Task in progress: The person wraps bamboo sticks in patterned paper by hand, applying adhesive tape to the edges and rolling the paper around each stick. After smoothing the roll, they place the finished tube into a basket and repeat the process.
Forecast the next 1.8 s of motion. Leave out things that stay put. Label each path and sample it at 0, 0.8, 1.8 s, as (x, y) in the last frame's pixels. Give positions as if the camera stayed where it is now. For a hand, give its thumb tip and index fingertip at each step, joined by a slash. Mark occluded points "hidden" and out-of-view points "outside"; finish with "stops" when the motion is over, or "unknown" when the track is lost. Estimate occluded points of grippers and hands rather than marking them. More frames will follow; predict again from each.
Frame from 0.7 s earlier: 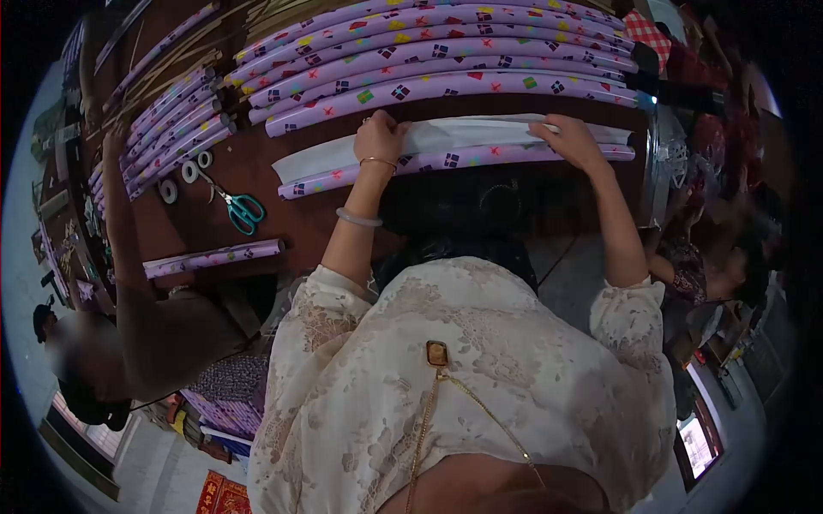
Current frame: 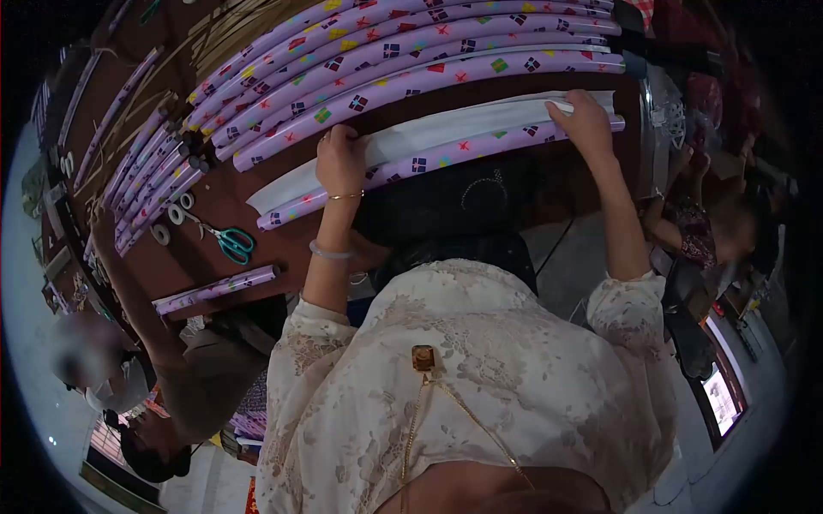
left hand: (367, 138)/(351, 136) (368, 140)/(355, 137) (514, 119)/(520, 108)

